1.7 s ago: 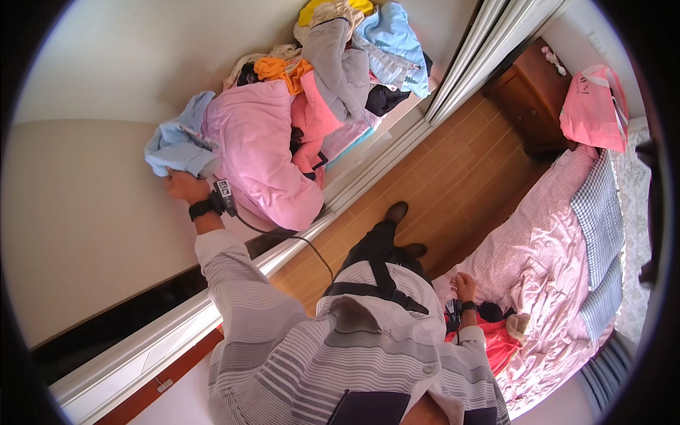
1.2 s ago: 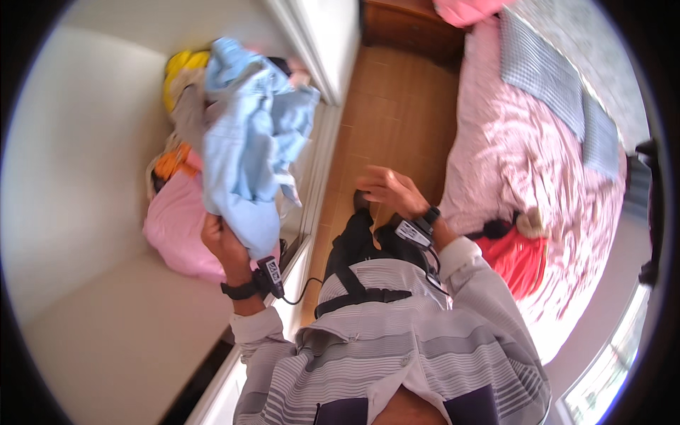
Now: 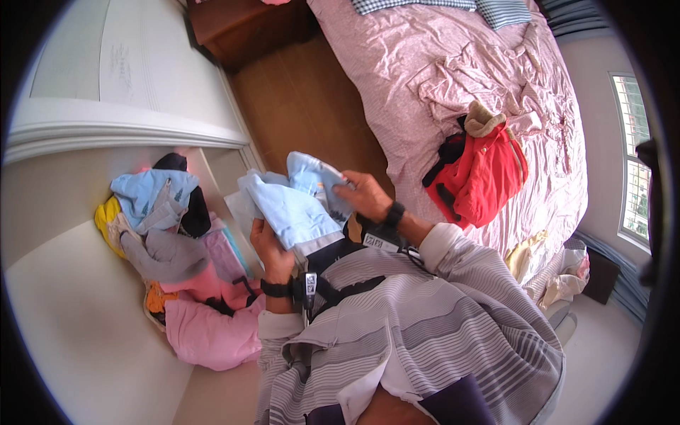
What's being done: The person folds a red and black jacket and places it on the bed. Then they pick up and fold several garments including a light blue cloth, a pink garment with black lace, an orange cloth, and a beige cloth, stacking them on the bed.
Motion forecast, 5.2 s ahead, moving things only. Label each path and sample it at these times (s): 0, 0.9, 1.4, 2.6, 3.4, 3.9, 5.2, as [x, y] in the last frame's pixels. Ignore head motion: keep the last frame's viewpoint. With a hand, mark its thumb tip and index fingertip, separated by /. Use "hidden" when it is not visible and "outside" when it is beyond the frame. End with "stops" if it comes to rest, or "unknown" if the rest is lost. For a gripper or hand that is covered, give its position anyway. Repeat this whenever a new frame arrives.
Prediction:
light blue printed pillowcase: [295, 204] [330, 196] [331, 190] [415, 73] [419, 47] stops
left hand: [270, 215]/[273, 205] [247, 209]/[253, 211] [244, 187]/[252, 186] [356, 80]/[354, 74] [351, 67]/[350, 70] [295, 136]/[293, 139] [174, 215]/[156, 201]
right hand: [334, 191]/[332, 188] [413, 165]/[409, 166] [412, 172]/[409, 169] [452, 136]/[447, 135] [441, 98]/[438, 100] [423, 100]/[418, 100] [265, 192]/[264, 188]

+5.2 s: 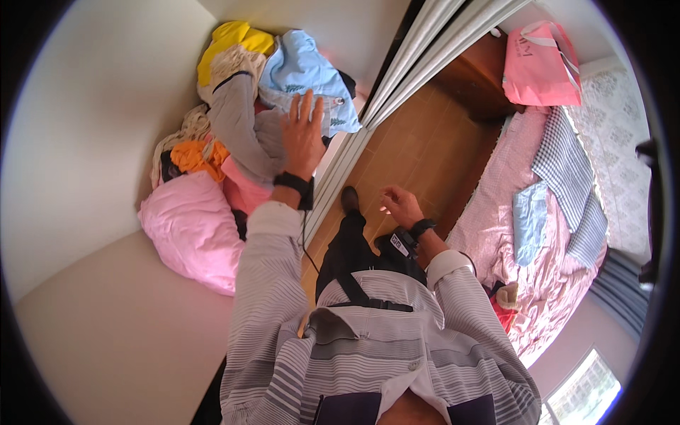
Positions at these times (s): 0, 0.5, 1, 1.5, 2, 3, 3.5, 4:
light blue pillowcase with polar bears: [306, 80] [314, 87] [318, 87] [318, 110] [454, 150] [529, 226] [525, 233] [525, 257]
left hand: [312, 126]/[320, 100] [294, 119]/[303, 101] [279, 117]/[290, 105] [289, 135]/[293, 129] [432, 134]/[431, 109] [541, 208]/[541, 185] [515, 194]/[515, 172] [520, 255]/[528, 249]
right hand: [383, 199]/[382, 193] [387, 205]/[385, 206] [374, 187]/[369, 186] [356, 137]/[352, 136] [489, 174]/[472, 149] [538, 247]/[548, 216] [540, 259]/[537, 248] [513, 261]/[518, 255]

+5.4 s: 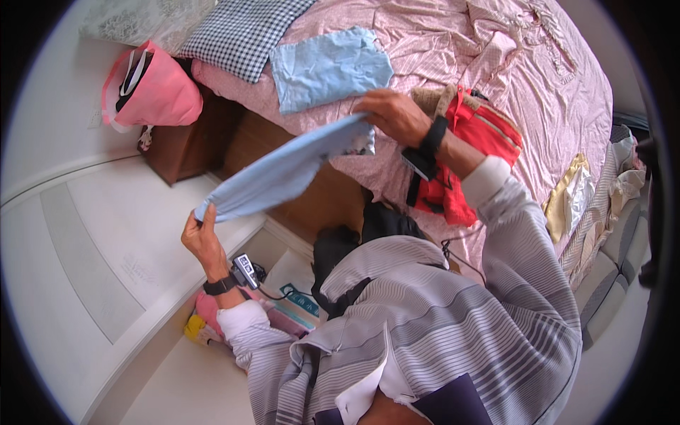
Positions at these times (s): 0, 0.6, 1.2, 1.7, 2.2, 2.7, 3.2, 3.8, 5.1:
light blue pillowcase with polar bears: [285, 168] [307, 91] [333, 70] [335, 75] [330, 70] [330, 73] [331, 76] stops
left hand: [211, 205]/[210, 206] [219, 104]/[217, 101] [291, 120]/[288, 114] [291, 112]/[286, 112] [288, 111]/[285, 110] [286, 110]/[283, 105] [286, 112]/[284, 110] [287, 109]/[284, 109] [278, 92]/[275, 91]
right hand: [366, 120]/[359, 112] [394, 59]/[392, 55] [393, 88]/[392, 80] [389, 77]/[399, 78] [368, 80]/[375, 73] [368, 80]/[377, 75] [373, 91]/[381, 89] [380, 90]/[390, 95] [378, 68]/[389, 68]

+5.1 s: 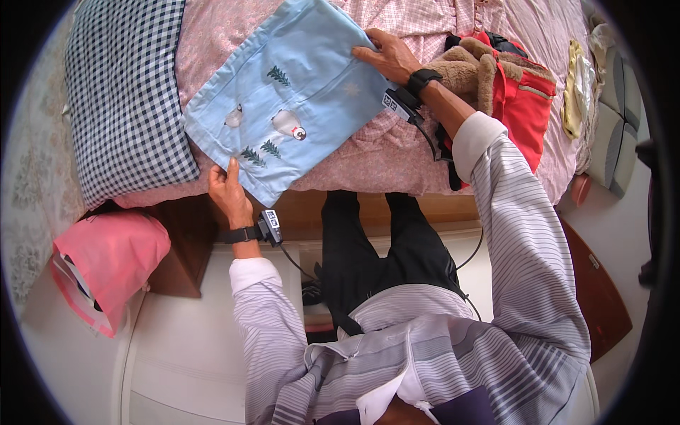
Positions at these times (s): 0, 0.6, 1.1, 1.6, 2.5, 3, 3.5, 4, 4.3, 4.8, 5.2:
light blue pillowcase with polar bears: [287, 98] [289, 105] [347, 121] [375, 152] [299, 119] stops
grey and coral quilted jacket: hidden hidden hidden hidden [373, 361] [373, 361] [373, 361] [365, 365] [356, 360] [364, 348] [364, 364]
left hand: [235, 159]/[228, 158] [231, 170]/[224, 159] [243, 194]/[230, 176] [278, 207]/[265, 193] [320, 259]/[310, 257] [374, 304]/[368, 304] [383, 337]/[386, 339] [371, 355]/[372, 364] [378, 345]/[374, 353] [394, 346]/[392, 355] [416, 336]/[417, 351]
right hand: [351, 50]/[358, 37] [354, 80]/[361, 66] [457, 128]/[454, 104] [470, 135]/[466, 120] [419, 144]/[414, 128] [424, 176]/[418, 171] [401, 194]/[397, 189] [376, 283]/[373, 276] [368, 333]/[362, 324] [360, 349]/[352, 342] [349, 373]/[337, 365]

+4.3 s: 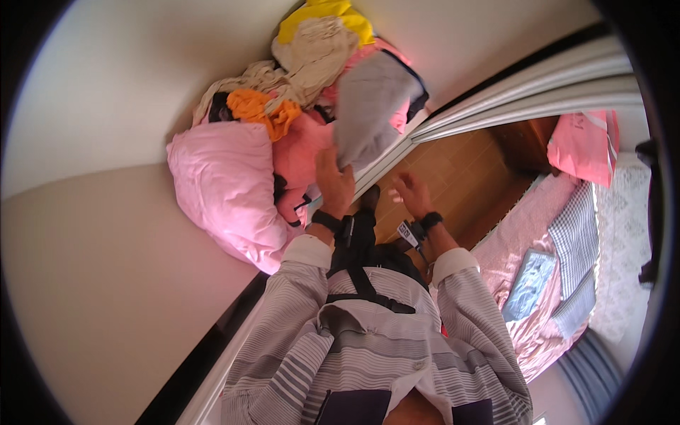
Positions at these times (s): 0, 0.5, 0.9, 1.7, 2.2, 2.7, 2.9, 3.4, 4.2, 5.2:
grey and coral quilted jacket: [356, 115] [359, 144] [344, 122] [354, 132] stops
pink pillow: [227, 189] [227, 189] [226, 187] [233, 218] [223, 236] [217, 196] [227, 196] [232, 194] [247, 268] [548, 249]
left hand: [348, 167]/[338, 148] [331, 190]/[307, 171] [272, 207]/[239, 197] [217, 225]/[208, 218] [215, 265]/[205, 260] [252, 234]/[230, 226] [286, 218]/[256, 206] [285, 249]/[299, 242] [312, 294]/[310, 287] [465, 268]/[470, 241]
right hand: [393, 180]/[393, 175] [399, 160]/[401, 153] [370, 96]/[381, 90] [415, 226]/[414, 224] [286, 199]/[285, 183] [238, 210]/[239, 196] [255, 182]/[258, 179] [237, 207]/[232, 195] [280, 338]/[257, 301] [573, 305]/[590, 295]

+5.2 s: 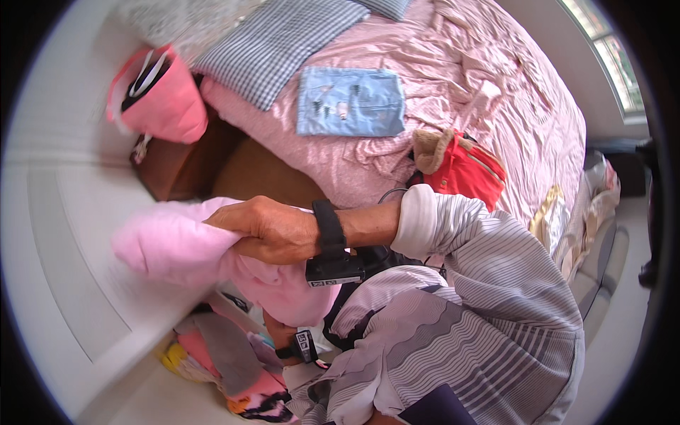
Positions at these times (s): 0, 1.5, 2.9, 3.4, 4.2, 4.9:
pink pillow: [228, 255] [517, 260] hidden hidden hidden hidden
pink garment with black lace: [263, 406] [263, 406] [263, 406] [263, 406] [268, 412] outside
left hand: [294, 311]/[277, 295] [503, 222]/[498, 202] [276, 324]/[273, 323] [279, 360]/[280, 361] [272, 395]/[278, 415] outside
right hand: [241, 248]/[202, 237] [488, 308]/[487, 309] [457, 233]/[462, 239] [400, 227]/[401, 227] [366, 241]/[366, 238] [286, 340]/[287, 334]

